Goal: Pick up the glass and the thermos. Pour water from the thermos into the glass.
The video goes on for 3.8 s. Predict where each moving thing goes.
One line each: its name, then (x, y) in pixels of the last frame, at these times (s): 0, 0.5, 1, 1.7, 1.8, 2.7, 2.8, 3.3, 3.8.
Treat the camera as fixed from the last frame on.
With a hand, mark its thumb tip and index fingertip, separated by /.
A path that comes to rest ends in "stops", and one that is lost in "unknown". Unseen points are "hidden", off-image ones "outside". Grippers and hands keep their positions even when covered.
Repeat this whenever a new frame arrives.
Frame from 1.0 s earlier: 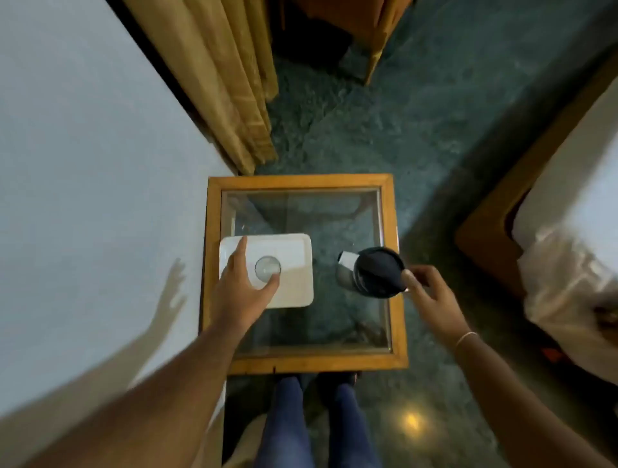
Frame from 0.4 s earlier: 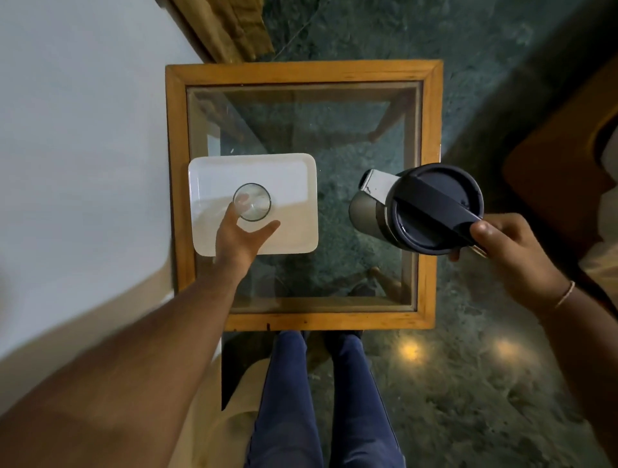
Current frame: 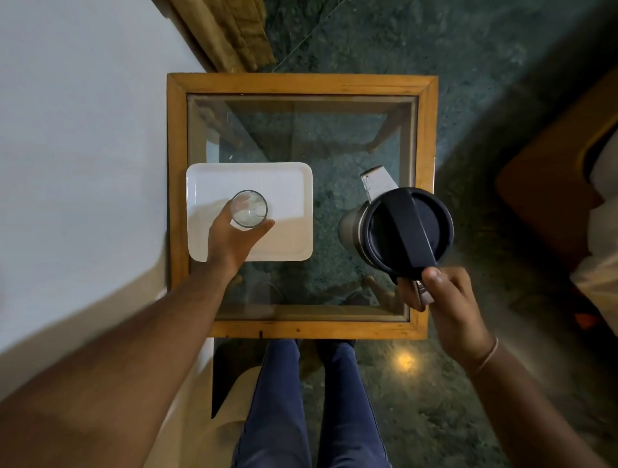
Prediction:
steel thermos with black lid: (396, 233) (384, 201) hidden hidden hidden hidden hidden hidden hidden
right hand: (412, 264)/(419, 309) (437, 209)/(433, 269) unknown

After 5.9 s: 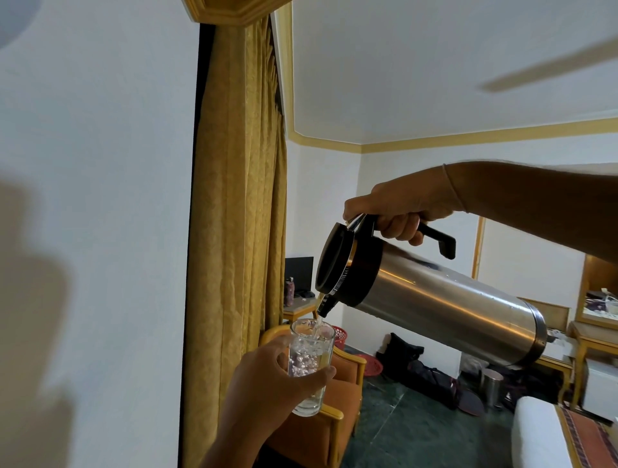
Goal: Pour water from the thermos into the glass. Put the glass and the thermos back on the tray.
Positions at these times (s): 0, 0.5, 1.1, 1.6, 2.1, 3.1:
clear drinking glass: (310, 368) (306, 363) (286, 416) outside outside outside
steel thermos with black lid: hidden (411, 341) outside outside outside outside
left hand: (334, 370)/(301, 332) (332, 366)/(306, 347) (309, 433)/(287, 400) outside outside outside

